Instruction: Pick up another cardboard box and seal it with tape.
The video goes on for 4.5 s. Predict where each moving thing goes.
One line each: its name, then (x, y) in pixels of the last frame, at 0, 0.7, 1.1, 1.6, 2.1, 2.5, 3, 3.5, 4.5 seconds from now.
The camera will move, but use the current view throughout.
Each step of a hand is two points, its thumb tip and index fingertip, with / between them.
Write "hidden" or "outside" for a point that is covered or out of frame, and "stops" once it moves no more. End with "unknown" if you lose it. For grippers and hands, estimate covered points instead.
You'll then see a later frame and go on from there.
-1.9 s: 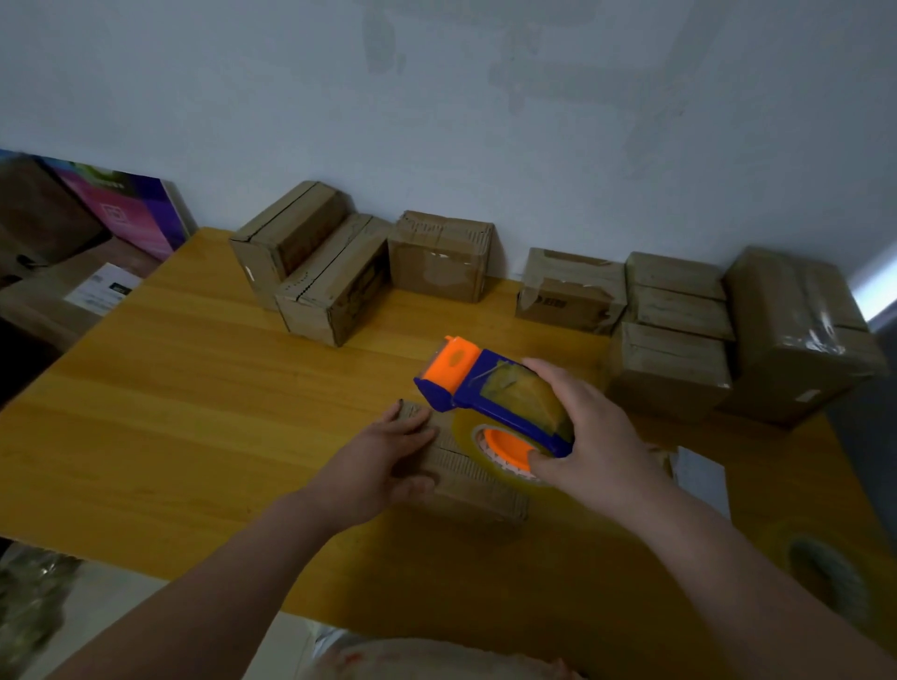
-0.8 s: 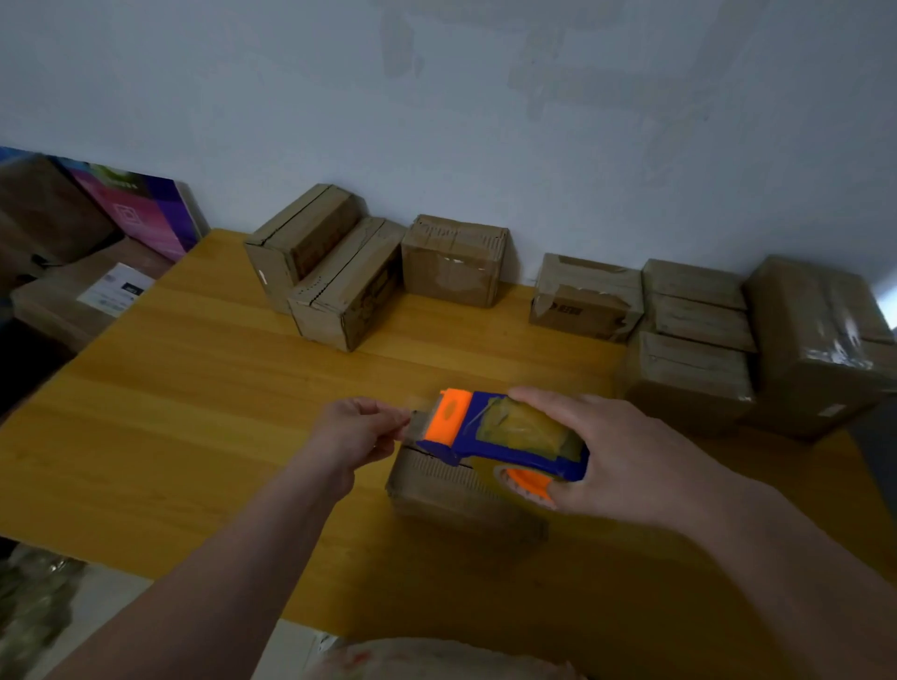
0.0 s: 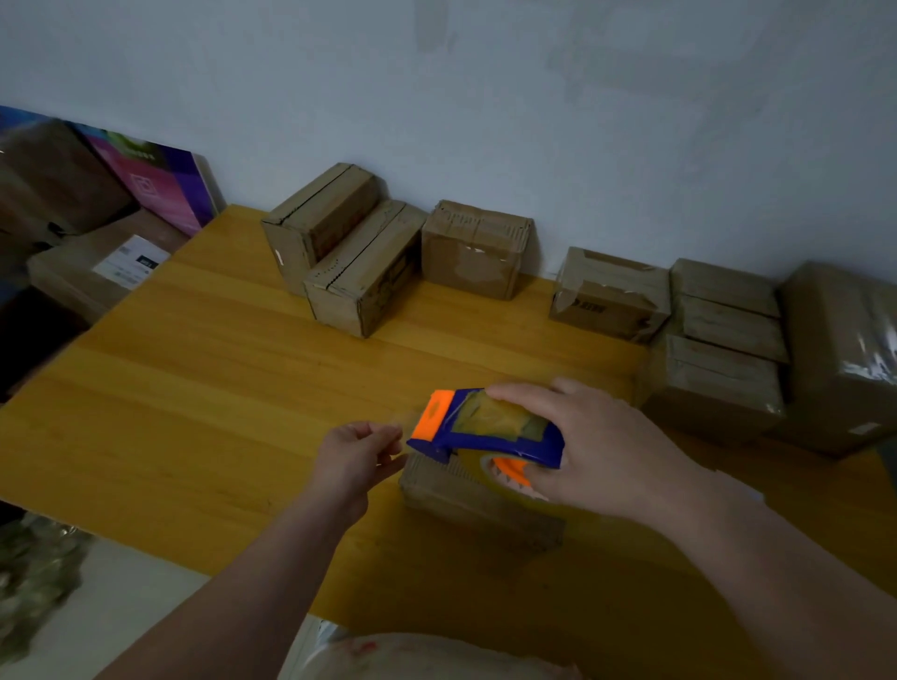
blue and orange tape dispenser: (498, 436) (497, 444) (500, 442) (501, 440) (507, 440) (573, 461) (601, 472) (565, 458) (695, 469)
small brown cardboard box: (476, 494) (476, 494) (476, 494) (481, 488) (484, 485) (487, 480) (501, 486) (459, 463) (464, 440)
left hand: (397, 428)/(395, 439) (392, 424)/(390, 443) (411, 432)/(402, 455) (439, 479)/(449, 417) (455, 497)/(467, 403) (453, 495)/(461, 400) (488, 524)/(517, 418) (440, 492)/(478, 407) (501, 454)/(519, 403)
right hand: (496, 469)/(480, 376) (499, 480)/(480, 391) (499, 477)/(487, 384) (499, 474)/(483, 389) (509, 476)/(489, 388) (585, 517)/(556, 422) (604, 513)/(581, 436) (575, 509)/(557, 421) (685, 505)/(687, 423)

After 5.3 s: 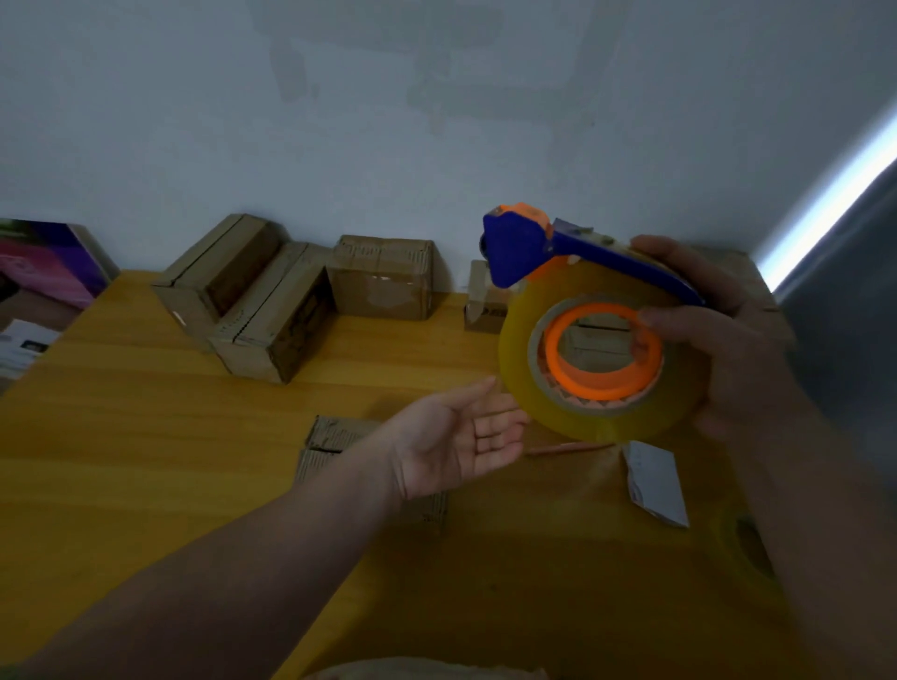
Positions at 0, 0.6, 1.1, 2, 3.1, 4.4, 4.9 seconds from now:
blue and orange tape dispenser: (589, 322) (490, 408) (425, 435) (420, 432) (502, 464) (492, 484) (522, 451)
small brown cardboard box: (367, 470) (367, 470) (367, 470) (368, 473) (363, 461) (349, 456) (381, 435)
left hand: (496, 381)/(531, 410) (281, 398)/(278, 408) (273, 424)/(269, 447) (353, 449)/(320, 400) (438, 521)/(416, 414) (425, 507)/(418, 416) (384, 506)/(437, 445)
right hand: (642, 324)/(640, 250) (498, 435)/(481, 365) (434, 466)/(404, 409) (431, 457)/(402, 407) (511, 499)/(487, 440) (479, 478)/(460, 446) (514, 455)/(515, 398)

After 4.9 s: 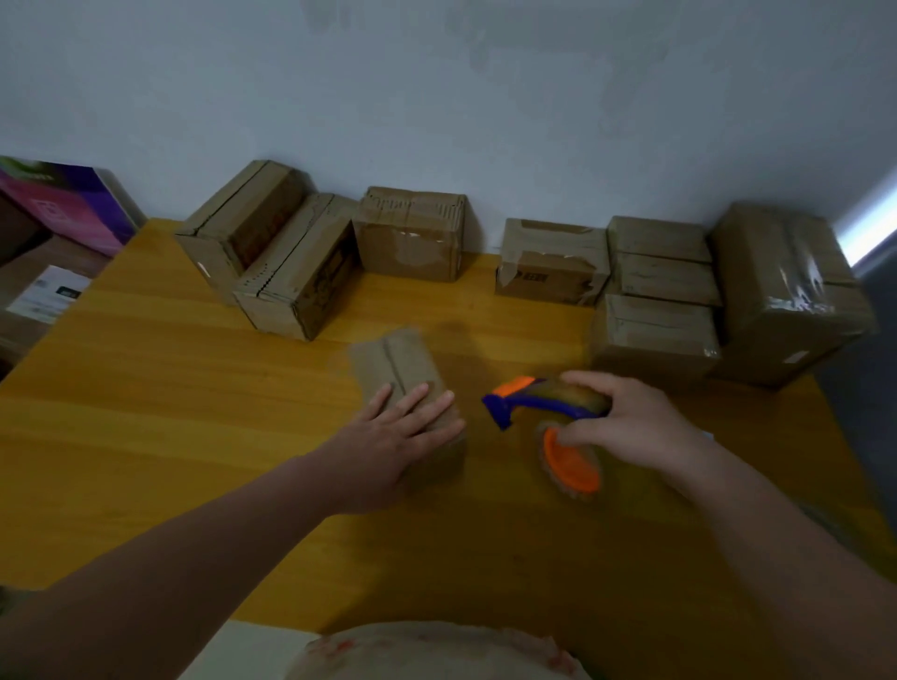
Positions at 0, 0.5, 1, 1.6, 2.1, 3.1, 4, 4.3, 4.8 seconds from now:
blue and orange tape dispenser: (555, 425) (563, 386) (532, 409) (524, 413) (551, 444) (531, 471) (532, 471) (530, 471) (546, 457)
small brown cardboard box: (406, 400) (439, 395) (439, 395) (439, 395) (439, 395) (439, 395) (442, 392) (439, 391) (432, 384)
left hand: (407, 471)/(464, 413) (406, 408)/(431, 372) (437, 374)/(451, 398) (427, 392)/(430, 394) (360, 391)/(351, 420) (377, 415)/(375, 438) (439, 473)/(413, 394) (467, 505)/(455, 412) (455, 496)/(451, 404)
right hand: (547, 430)/(551, 368) (570, 436)/(579, 332) (555, 467)/(548, 352) (542, 474)/(522, 358) (560, 501)/(539, 405) (552, 519)/(520, 431) (543, 519)/(520, 431) (545, 517)/(521, 433) (558, 511)/(538, 416)

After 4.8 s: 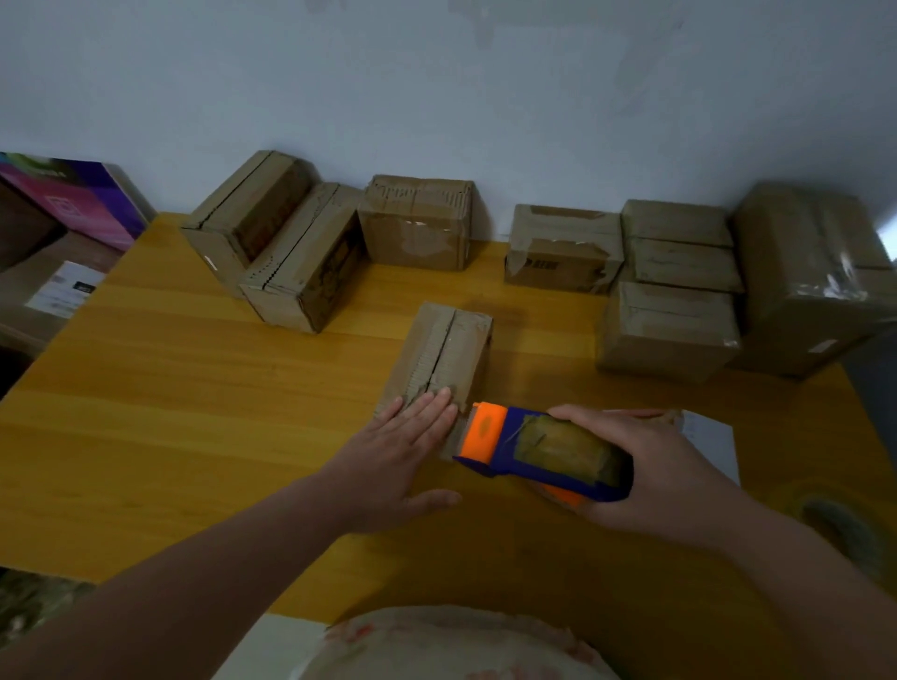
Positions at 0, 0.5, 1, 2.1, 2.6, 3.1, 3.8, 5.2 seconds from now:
blue and orange tape dispenser: (552, 454) (524, 454) (531, 466) (539, 473) (535, 497) stops
small brown cardboard box: (437, 377) (439, 377) (439, 379) (398, 428) (407, 457) (425, 455) (415, 452) (418, 447)
left hand: (460, 492)/(456, 398) (465, 494)/(464, 399) (442, 484)/(463, 400) (410, 350)/(435, 350) (446, 365)/(464, 380) (444, 458)/(448, 426) (451, 499)/(446, 440) (425, 440)/(424, 358)
right hand: (566, 508)/(544, 411) (538, 487)/(503, 415) (527, 452)/(510, 417) (520, 489)/(521, 432) (459, 425)/(442, 393) (471, 440)/(459, 408) (459, 424)/(465, 432) (449, 365)/(455, 386)

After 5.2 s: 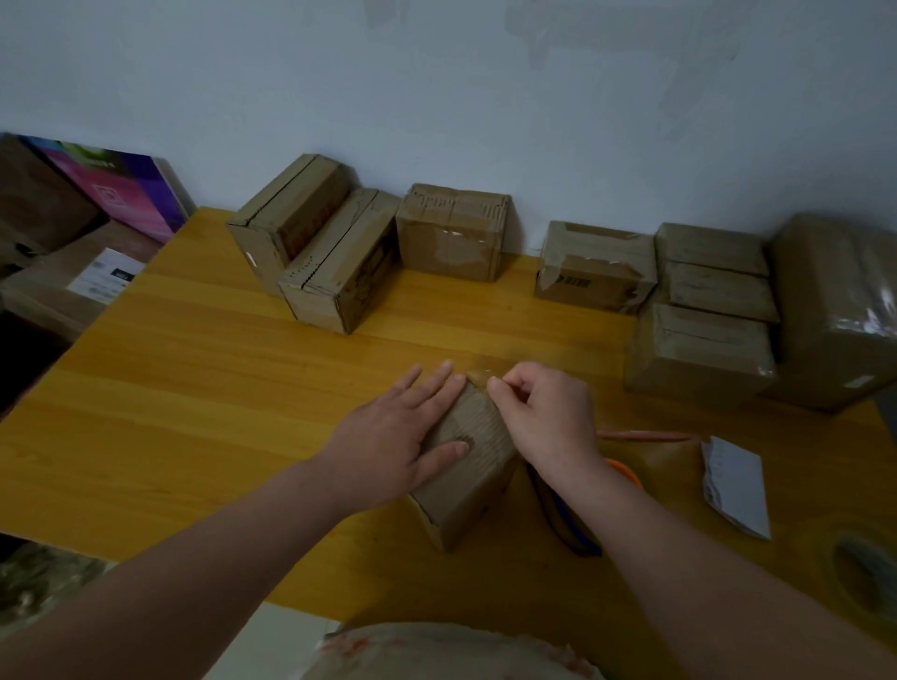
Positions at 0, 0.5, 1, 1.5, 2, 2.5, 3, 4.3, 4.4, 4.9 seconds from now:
blue and orange tape dispenser: (569, 508) (569, 508) (569, 508) (569, 508) (569, 508) (569, 508) (569, 491) (577, 410) (573, 419) (560, 441)
small brown cardboard box: (455, 454) (457, 456) (457, 456) (456, 461) (462, 464) (463, 462) (452, 409) (452, 394) stops
left hand: (467, 448)/(466, 366) (466, 444)/(473, 379) (458, 447)/(458, 423) (475, 500)/(456, 434) (486, 501)/(462, 438) (502, 472)/(460, 413) (426, 432)/(408, 310) (468, 350)/(469, 361) (474, 336)/(482, 376) (457, 382)/(458, 389)
right hand: (488, 375)/(494, 396) (493, 375)/(497, 396) (487, 395)/(478, 376) (480, 513)/(456, 366) (497, 506)/(458, 390) (534, 472)/(536, 452) (558, 517)/(569, 454) (588, 455)/(585, 365) (585, 462)/(580, 372) (554, 479)/(556, 359)

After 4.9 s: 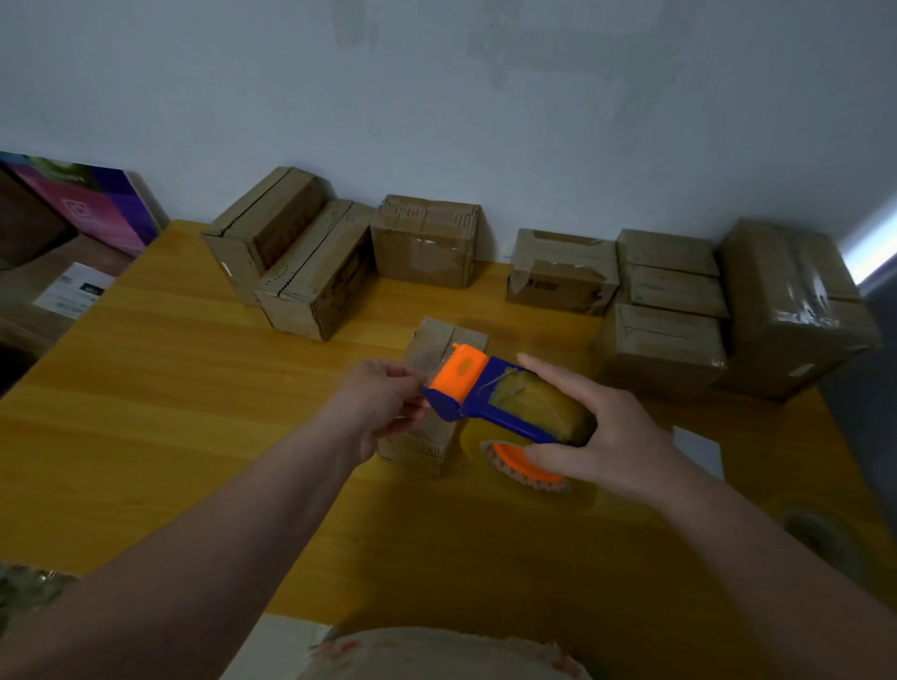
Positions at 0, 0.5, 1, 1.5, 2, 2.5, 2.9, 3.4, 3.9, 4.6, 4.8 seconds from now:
blue and orange tape dispenser: (519, 416) (522, 440) (525, 459) (510, 457) (509, 457) (497, 462) (489, 464) (531, 474) (484, 475) (513, 498) (527, 442)
small brown cardboard box: (432, 395) (432, 395) (432, 395) (432, 395) (432, 395) (432, 395) (412, 386) stops
left hand: (430, 379)/(431, 385) (363, 382)/(360, 390) (352, 392)/(342, 419) (364, 409)/(352, 437) (350, 403)/(350, 411) (375, 396)/(371, 388) (417, 485)/(422, 402) (414, 488)/(424, 399) (399, 466)/(424, 395) (390, 428)/(428, 386) (391, 428)/(420, 397)
right hand: (519, 459)/(518, 349) (536, 496)/(505, 390) (545, 518)/(505, 422) (535, 515)/(495, 428) (531, 512)/(493, 422) (520, 517)/(482, 426) (511, 514)/(472, 423) (558, 526)/(504, 433) (492, 493)/(458, 432) (490, 495)/(483, 445) (511, 437)/(505, 397)

